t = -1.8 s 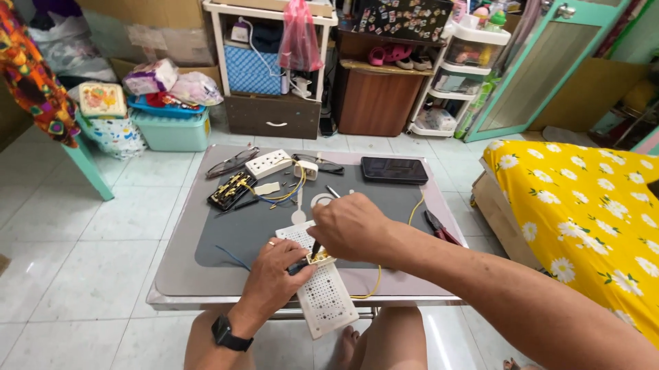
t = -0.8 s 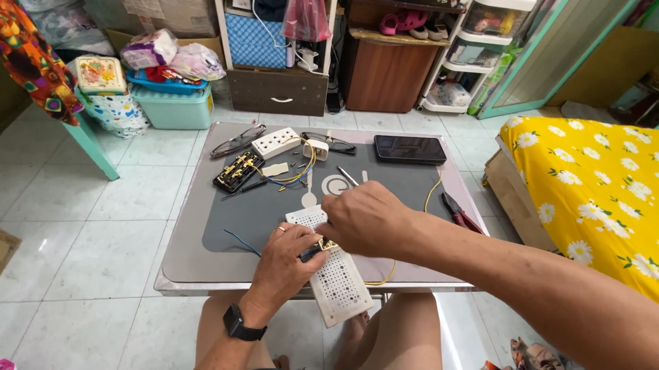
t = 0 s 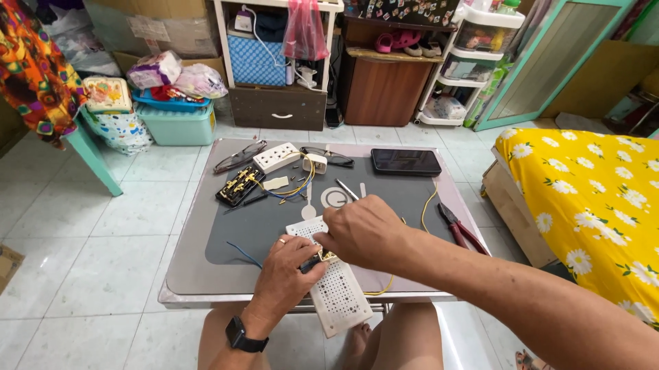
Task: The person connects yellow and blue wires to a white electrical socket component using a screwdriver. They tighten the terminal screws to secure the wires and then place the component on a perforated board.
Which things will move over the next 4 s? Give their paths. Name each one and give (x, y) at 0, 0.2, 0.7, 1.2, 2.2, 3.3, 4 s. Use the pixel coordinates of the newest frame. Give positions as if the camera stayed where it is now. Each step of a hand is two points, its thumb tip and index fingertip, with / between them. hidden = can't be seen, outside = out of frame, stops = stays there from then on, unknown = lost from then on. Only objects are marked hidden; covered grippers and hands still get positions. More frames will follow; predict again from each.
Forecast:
slim black screwdriver: (325, 250) (327, 248) (325, 247) (323, 234) (315, 226) (324, 228) (328, 223)
left hand: (324, 262)/(317, 257) (324, 263)/(317, 257) (324, 264)/(315, 261) (331, 263)/(320, 258) (321, 261)/(317, 259) (315, 255)/(315, 250) (325, 257)/(315, 243)
right hand: (316, 233)/(345, 230) (326, 232)/(340, 231) (322, 233)/(339, 227) (317, 238)/(322, 236) (311, 229)/(318, 225) (332, 251)/(326, 237) (335, 250)/(332, 234)

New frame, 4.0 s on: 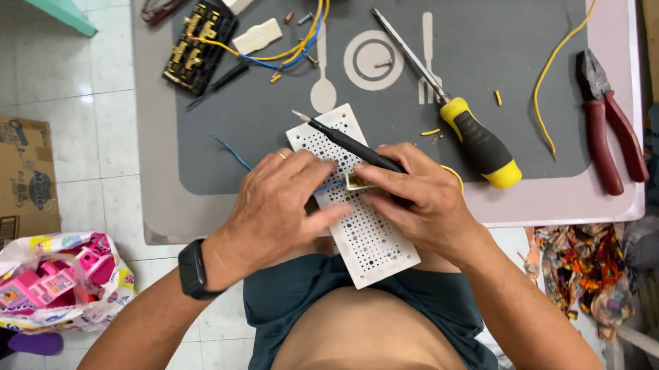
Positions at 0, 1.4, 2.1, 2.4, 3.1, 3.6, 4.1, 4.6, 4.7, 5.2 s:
slim black screwdriver: (352, 145) (566, 92) (556, 101) (549, 99) (549, 100) stops
small white socket component with brass terminals: (360, 180) (330, 144) stops
left hand: (349, 200)/(332, 173) (258, 55)/(264, 36) (275, 12)/outside outside (254, 16)/(253, 34) (271, 19)/(259, 49) outside outside outside outside
right hand: (365, 191)/(360, 170) (580, 129)/(587, 100) (572, 132)/(575, 105) (570, 135)/(573, 107) (571, 136)/(571, 110) stops

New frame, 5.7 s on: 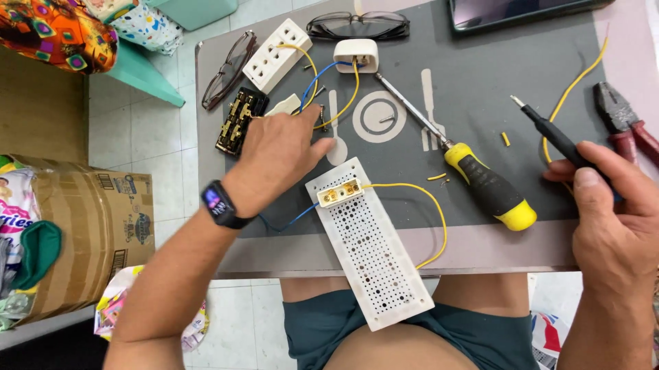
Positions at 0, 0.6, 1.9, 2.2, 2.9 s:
slim black screwdriver: (556, 137) (557, 138) (550, 140) (565, 134) outside
left hand: (331, 143)/(313, 126) (321, 99)/(315, 100) (321, 278)/(323, 261) outside/(427, 308) (358, 81)/(378, 33)
right hand: (585, 172)/(582, 145) (586, 168)/(580, 144) (580, 169)/(578, 145) (592, 162)/(595, 136) outside

